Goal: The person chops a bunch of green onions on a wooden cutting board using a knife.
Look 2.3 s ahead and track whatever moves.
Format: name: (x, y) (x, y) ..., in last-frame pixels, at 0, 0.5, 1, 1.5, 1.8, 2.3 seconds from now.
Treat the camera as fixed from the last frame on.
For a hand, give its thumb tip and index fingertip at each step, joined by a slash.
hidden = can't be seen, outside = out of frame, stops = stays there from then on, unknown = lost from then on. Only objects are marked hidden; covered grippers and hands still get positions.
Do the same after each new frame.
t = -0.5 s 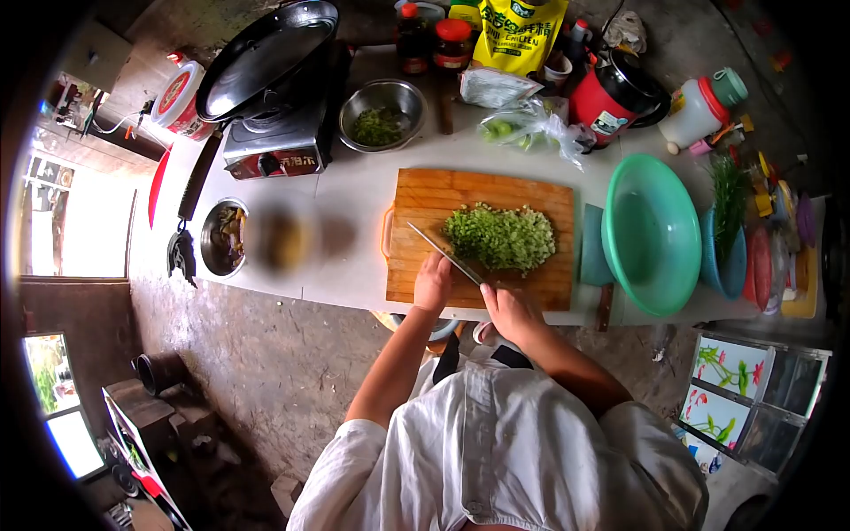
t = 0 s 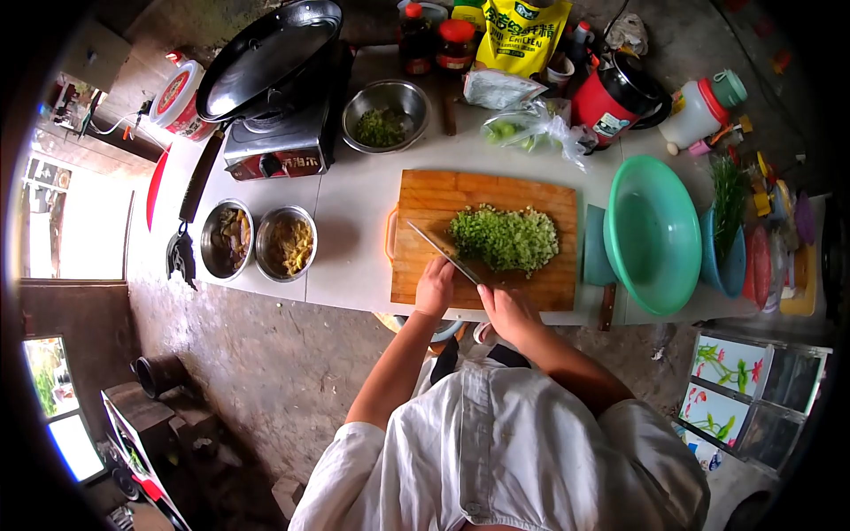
left hand: (449, 275)/(455, 264) (448, 275)/(451, 265) (444, 280)/(451, 266) (443, 280)/(447, 270) (440, 281)/(444, 270) (435, 277)/(435, 267)

